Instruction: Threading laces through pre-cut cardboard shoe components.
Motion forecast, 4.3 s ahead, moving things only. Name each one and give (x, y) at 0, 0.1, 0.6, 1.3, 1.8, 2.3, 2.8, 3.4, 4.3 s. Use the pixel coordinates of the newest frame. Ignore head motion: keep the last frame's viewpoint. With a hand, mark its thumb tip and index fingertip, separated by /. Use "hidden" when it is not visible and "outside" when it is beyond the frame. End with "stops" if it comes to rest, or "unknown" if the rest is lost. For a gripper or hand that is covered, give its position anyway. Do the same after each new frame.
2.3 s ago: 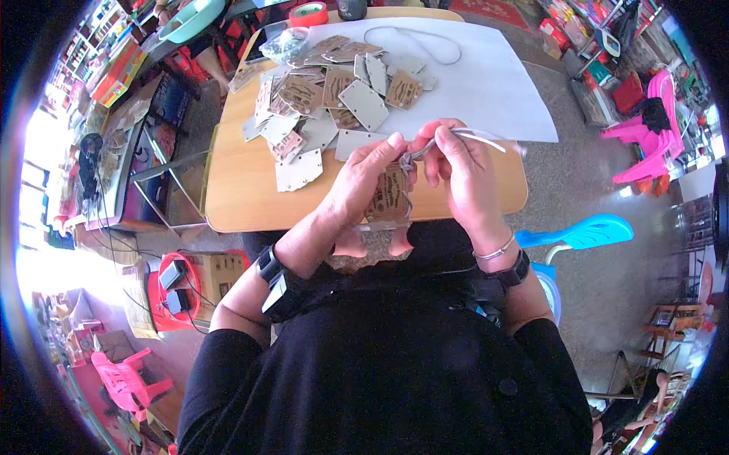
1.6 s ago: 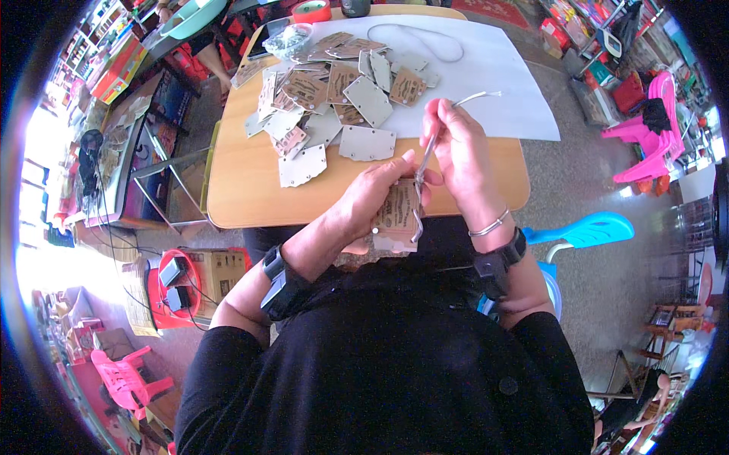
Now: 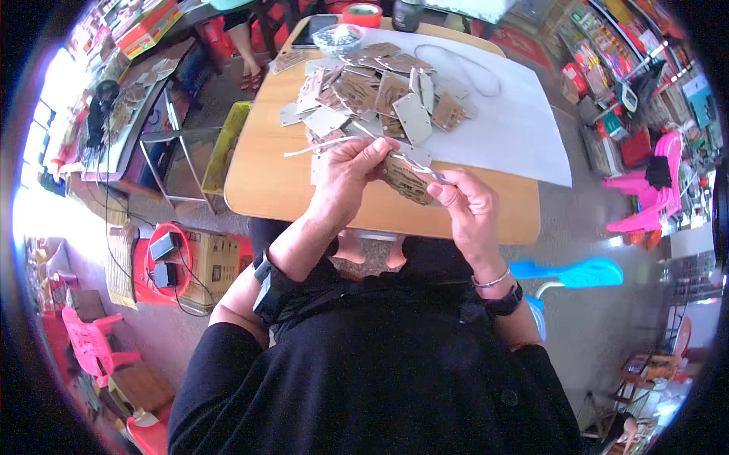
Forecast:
brown printed cardboard piece with knotted lace: (410, 179) (394, 168) (210, 111) hidden hidden hidden hidden hidden hidden
short knotted grey lace: (353, 141) (300, 138) hidden hidden hidden hidden hidden hidden hidden
left hand: (382, 146)/(394, 150) (358, 134)/(371, 137) (191, 107)/(206, 120) (322, 148)/(317, 115) (241, 191)/(229, 181) (248, 293)/(250, 295) (297, 285)/(298, 286) (308, 277)/(305, 280) (297, 283)/(296, 285)
right hand: (442, 187)/(437, 180) (441, 182)/(436, 173) (473, 182)/(470, 181) (464, 183)/(462, 182) (461, 179)/(456, 179) (467, 177)/(462, 174) (484, 177)/(484, 174) (493, 185)/(496, 182) (484, 183)/(489, 181)

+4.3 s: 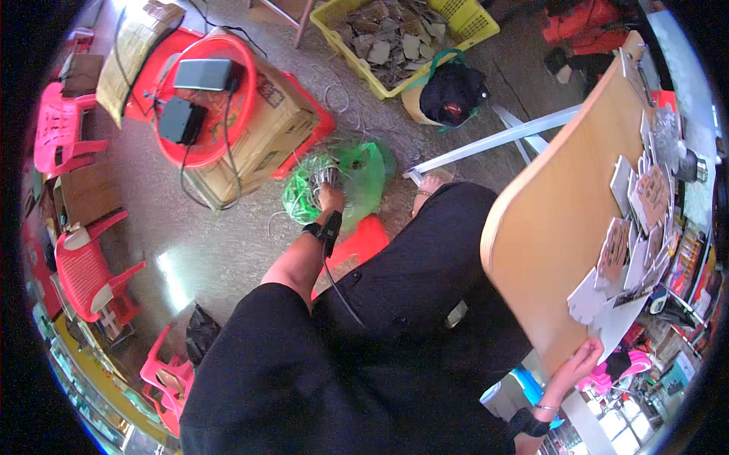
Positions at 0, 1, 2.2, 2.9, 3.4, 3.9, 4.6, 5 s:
bundle of grey-lilac laces: (323, 173) (303, 367) hidden (691, 342) (647, 270) (648, 323) (645, 308) (650, 314)
left hand: (333, 189)/(328, 187) (297, 251)/(302, 229) unknown
right hand: (589, 344)/(590, 341) (555, 380)/(560, 376) unknown

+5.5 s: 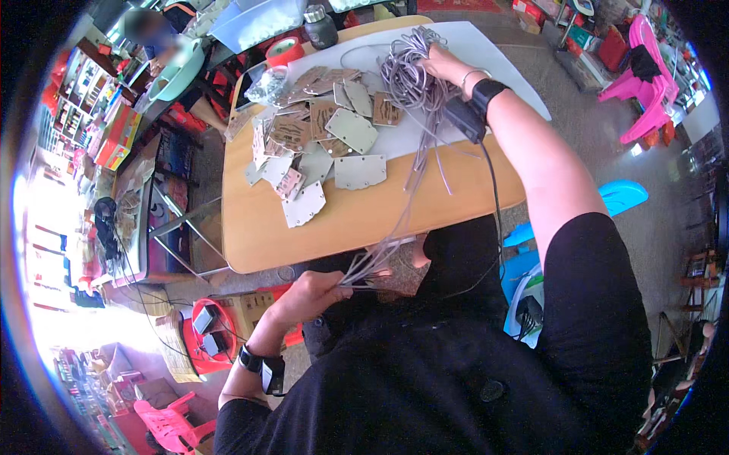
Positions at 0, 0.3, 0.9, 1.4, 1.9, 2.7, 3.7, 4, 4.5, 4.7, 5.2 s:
bundle of grey-lilac laces: (412, 71) (423, 73) (450, 69) (432, 75) (429, 70) stops
perforated cardboard piece, white and brown sides: (360, 172) (360, 172) (360, 172) (360, 172) (360, 172) (360, 172) (360, 172) (353, 171) (335, 160) (369, 162) (380, 172)
left hand: (348, 294)/(343, 292) (313, 236)/(326, 239) (206, 113)/(238, 136) (209, 115)/(226, 143) (223, 34)/(257, 38) (365, 43)/(363, 24) (356, 189)/(358, 161) (350, 190)/(350, 167) (324, 153)/(331, 146) (355, 154)/(365, 150) (370, 172)/(371, 154)
right hand: (421, 59)/(431, 50) (428, 47)/(432, 42) (417, 132)/(406, 135) (420, 57)/(420, 60) (444, 67)/(433, 73) (463, 173)/(455, 175) (464, 172)/(459, 174) (467, 170)/(463, 175) (452, 173)/(452, 169) (411, 166)/(414, 154) (411, 170)/(410, 168)

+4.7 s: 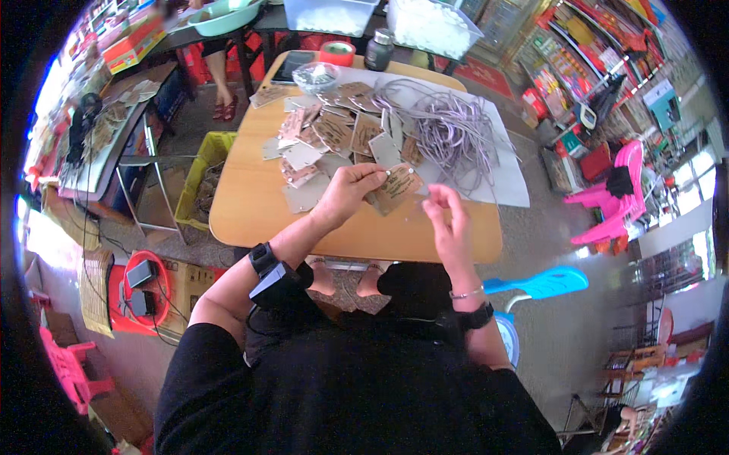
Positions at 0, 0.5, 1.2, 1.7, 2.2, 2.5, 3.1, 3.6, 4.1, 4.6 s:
perforated cardboard piece, white and brown sides: (394, 188) (403, 200) (404, 208) (402, 222) (404, 224) (389, 195) (387, 192) (385, 193) (389, 192) (392, 193)
single grey-lilac lace: hidden hidden hidden (417, 199) (493, 257) (394, 253) (355, 273) (397, 236) (398, 235) (395, 240)
left hand: (381, 176)/(387, 176) (391, 197)/(397, 182) (391, 210)/(391, 199) (391, 218)/(396, 218) (395, 215)/(398, 217) (383, 188)/(385, 183) (388, 195)/(384, 189) (385, 196)/(386, 188) stops
right hand: (427, 205)/(432, 196) (421, 208)/(419, 206) (445, 117)/(444, 115) (421, 199)/(415, 197) (552, 238)/(558, 232) (423, 206)/(422, 204) (400, 192)/(406, 194) (401, 192)/(400, 194) (400, 194)/(404, 191) (402, 191)/(408, 186)

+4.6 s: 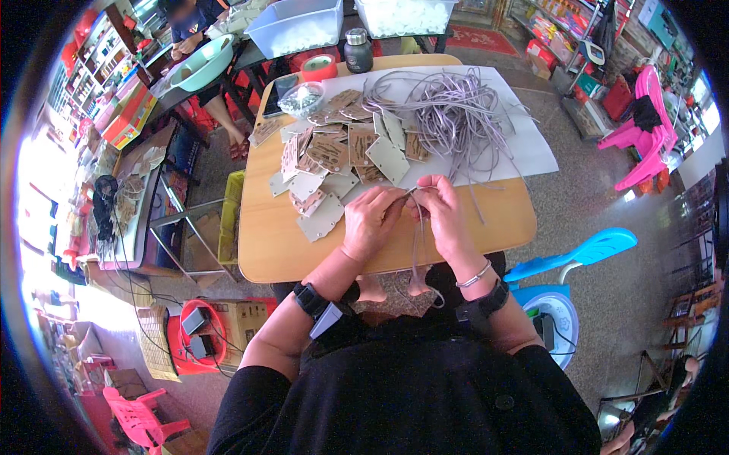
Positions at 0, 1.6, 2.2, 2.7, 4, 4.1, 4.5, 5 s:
perforated cardboard piece, white and brown sides: (399, 200) (370, 172) (356, 175) (345, 221) (348, 221) (348, 221) (360, 228) (371, 234)
single grey-lilac lace: (418, 245) (396, 236) (400, 239) (462, 220) (454, 203) (456, 205) (454, 230) (474, 206)
left hand: (400, 203)/(402, 194) (368, 165)/(369, 155) (346, 174)/(345, 161) (343, 222)/(344, 209) (442, 224)/(442, 218) (441, 226)/(443, 219) (347, 219)/(351, 200) (362, 234)/(358, 216)
right hand: (414, 193)/(420, 185) (416, 269)/(409, 261) (415, 270)/(410, 263) (528, 196)/(524, 188) (464, 211)/(459, 203) (457, 216)/(450, 209) (510, 197)/(499, 194) (563, 189)/(556, 182)

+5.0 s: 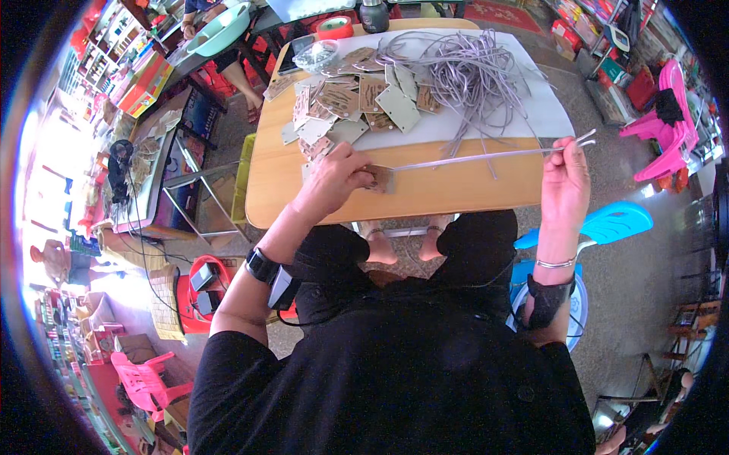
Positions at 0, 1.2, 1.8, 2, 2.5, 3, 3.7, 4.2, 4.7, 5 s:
perforated cardboard piece, white and brown sides: (377, 179) (396, 165) (386, 168) (388, 169) (389, 166) (412, 172) (422, 170) (422, 171) (424, 158) (423, 156)
single grey-lilac lace: (484, 157) (490, 130) (465, 165) (463, 168) (479, 159) (446, 193) (446, 200) (447, 195) (473, 199) (490, 187)
left hand: (369, 182)/(366, 163) (380, 158)/(393, 158) (364, 159)/(381, 166) (366, 162)/(383, 169) (372, 156)/(390, 160) (405, 145)/(414, 162) (417, 152)/(420, 161) (419, 152)/(424, 164) (417, 143)/(425, 152) (412, 142)/(419, 151)
right hand: (576, 145)/(569, 139) (544, 104)/(534, 99) (510, 129)/(522, 130) (493, 132)/(503, 140) (521, 127)/(518, 129) (444, 150)/(442, 155) (448, 157)/(445, 162) (450, 152)/(448, 158) (502, 133)/(493, 137) (537, 131)/(528, 125)

